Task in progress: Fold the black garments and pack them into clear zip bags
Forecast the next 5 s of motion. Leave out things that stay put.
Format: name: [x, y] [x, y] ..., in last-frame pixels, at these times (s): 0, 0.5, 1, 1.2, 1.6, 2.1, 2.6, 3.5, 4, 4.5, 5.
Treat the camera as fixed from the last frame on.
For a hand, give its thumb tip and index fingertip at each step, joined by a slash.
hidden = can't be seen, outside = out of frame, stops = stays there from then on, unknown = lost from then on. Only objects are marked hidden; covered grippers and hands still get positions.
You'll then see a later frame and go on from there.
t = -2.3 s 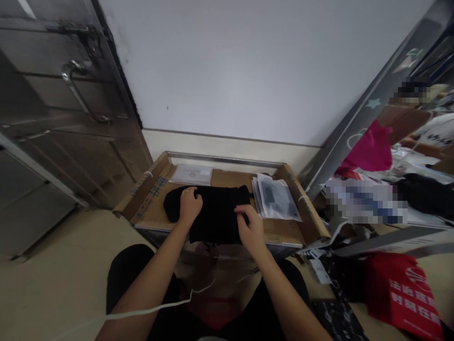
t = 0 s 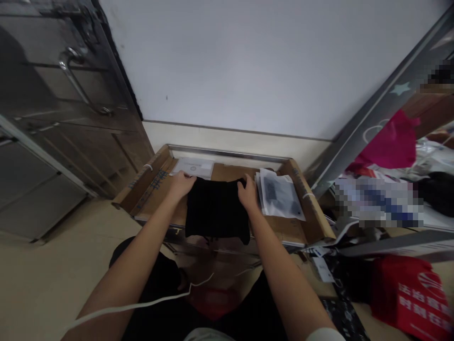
black garment: [217, 208] [217, 205] [211, 196] [211, 200] [208, 200] [208, 199] [213, 199] [222, 199] [227, 199] [225, 199] [226, 194]
left hand: [196, 178]/[191, 179] [200, 178]/[200, 176] [181, 185]/[184, 180] [175, 201]/[181, 201] [190, 189]/[192, 189] [193, 192]/[197, 183] [202, 183]/[209, 178] [220, 193]/[220, 189] [221, 186]/[214, 178] [217, 187]/[220, 184] [235, 206]/[229, 196]
right hand: [240, 182]/[243, 174] [240, 182]/[237, 178] [243, 194]/[240, 192] [245, 213]/[239, 214] [222, 208]/[215, 193] [217, 201]/[213, 195] [238, 200]/[237, 190] [239, 198]/[235, 196] [242, 185]/[222, 190] [230, 201]/[226, 192] [235, 193]/[225, 192]

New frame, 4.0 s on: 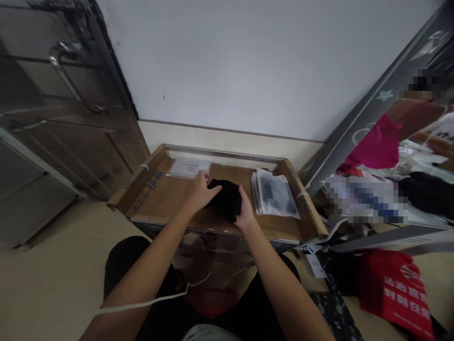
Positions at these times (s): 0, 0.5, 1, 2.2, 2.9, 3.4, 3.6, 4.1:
black garment: [225, 199] [223, 199] [224, 194] [216, 197] [211, 199] stops
left hand: [219, 186]/[211, 178] [215, 187]/[218, 184] [233, 205]/[227, 196] [200, 182]/[200, 182] [188, 187]/[180, 190] [195, 191]/[187, 185] [194, 196]/[188, 197] [195, 189]/[196, 186]
right hand: [240, 185]/[220, 190] [228, 201]/[224, 192] [233, 193]/[222, 192] [230, 197]/[229, 194] [235, 200]/[235, 195] [238, 205]/[236, 190] [240, 205]/[236, 192] [236, 204]/[236, 197]

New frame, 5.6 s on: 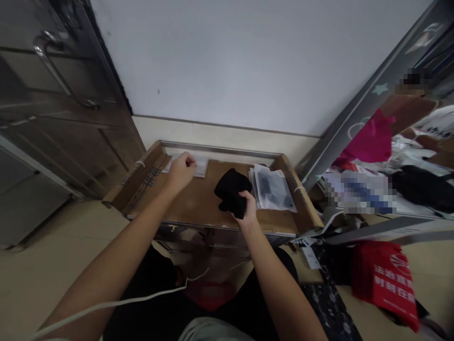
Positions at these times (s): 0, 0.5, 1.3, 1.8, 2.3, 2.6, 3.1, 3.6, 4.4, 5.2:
black garment: [232, 191] [225, 194] [222, 201] [226, 196] [225, 198] [222, 198] [224, 201] [224, 196] [215, 196] [223, 193]
clear zip bag with logo: [192, 167] [190, 164] [212, 178] [212, 181] [215, 183] [207, 182] [214, 183] [214, 194] [212, 196] [222, 192]
left hand: [194, 165]/[195, 163] [186, 171]/[187, 172] [208, 182]/[209, 184] [214, 188]/[222, 187] [221, 187]/[225, 183] [224, 184]/[230, 182] [227, 189]/[235, 185] [224, 182]/[230, 177] [223, 181]/[226, 179] [213, 184]/[214, 181]
right hand: [237, 194]/[233, 189] [232, 190]/[228, 187] [228, 201]/[226, 192] [235, 186]/[229, 185] [230, 185]/[226, 184] [223, 184]/[218, 183] [221, 184]/[220, 184] [221, 184]/[221, 182] [234, 184]/[237, 186] [242, 182]/[245, 184]

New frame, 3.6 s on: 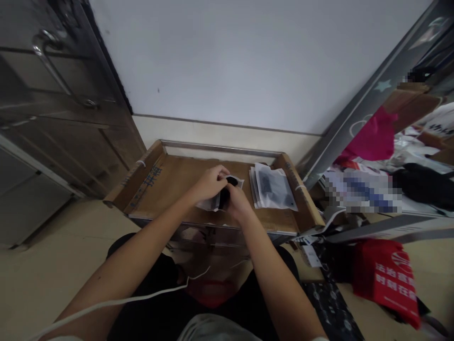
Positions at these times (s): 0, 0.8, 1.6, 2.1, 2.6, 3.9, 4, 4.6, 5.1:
black garment: [224, 195] [215, 195] [224, 192] [224, 191] [215, 192] [212, 202] [213, 201] [212, 199] [210, 174]
clear zip bag with logo: [215, 193] [215, 195] [224, 191] [223, 190] [215, 191] [218, 199] [218, 198] [217, 197] [210, 174]
left hand: [225, 181]/[230, 176] [224, 180]/[227, 178] [213, 183]/[215, 180] [211, 181]/[213, 178] [205, 176]/[203, 177] [205, 177]/[200, 181] [205, 178]/[202, 181] [200, 175]/[198, 179] [188, 165]/[188, 167]
right hand: [222, 183]/[221, 182] [234, 183]/[237, 185] [242, 181]/[246, 182] [247, 178]/[249, 180] [234, 176]/[236, 178] [207, 176]/[203, 174] [204, 175]/[201, 175] [210, 176]/[210, 174] [245, 166]/[240, 166]

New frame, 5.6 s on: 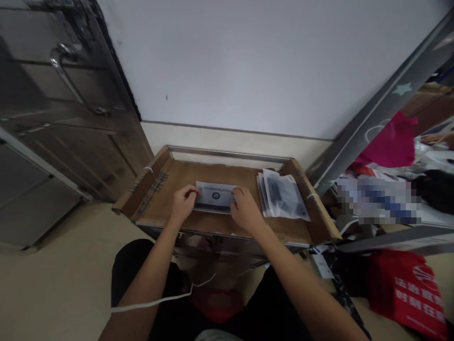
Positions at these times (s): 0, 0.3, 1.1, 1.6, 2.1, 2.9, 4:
black garment: [215, 200] [218, 201] [217, 201] [221, 202] [221, 202] [223, 204] [228, 216]
clear zip bag with logo: [215, 197] [217, 199] [217, 198] [218, 199] [220, 199] [223, 200] [230, 213]
left hand: [195, 193]/[199, 195] [216, 194]/[220, 187] [212, 196]/[216, 185] [221, 194]/[224, 184] [218, 194]/[216, 183] [217, 201]/[221, 191] [179, 185]/[180, 184]
right hand: [235, 201]/[229, 194] [223, 196]/[223, 186] [222, 199]/[223, 186] [225, 200]/[227, 187] [228, 201]/[234, 189] [231, 203]/[235, 190] [238, 208]/[233, 187]

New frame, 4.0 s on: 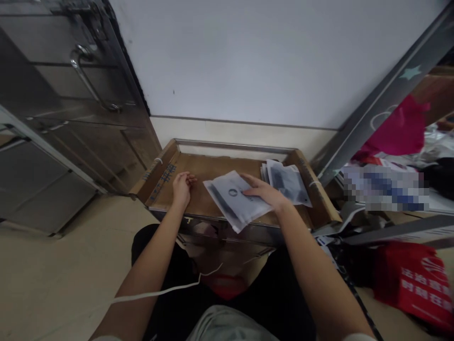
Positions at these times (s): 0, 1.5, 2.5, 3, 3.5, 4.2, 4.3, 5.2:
black garment: [233, 201] [290, 181] [290, 181] [290, 177] [236, 157] [218, 163] [220, 162] [228, 164]
clear zip bag with logo: [236, 199] [291, 180] [291, 180] [291, 175] [237, 155] [219, 161] [221, 160] [228, 162]
left hand: [187, 174]/[188, 173] [213, 184]/[214, 182] [217, 180]/[218, 179] [278, 172]/[270, 178] [229, 158]/[226, 160] [232, 173]/[231, 175] [233, 174]/[232, 176] [214, 167]/[208, 164]
right hand: [243, 193]/[239, 175] [256, 186]/[250, 178] [246, 192]/[240, 188] [247, 198]/[239, 190] [247, 185]/[244, 181] [233, 168]/[234, 171] [232, 170]/[233, 172] [243, 174]/[247, 171]

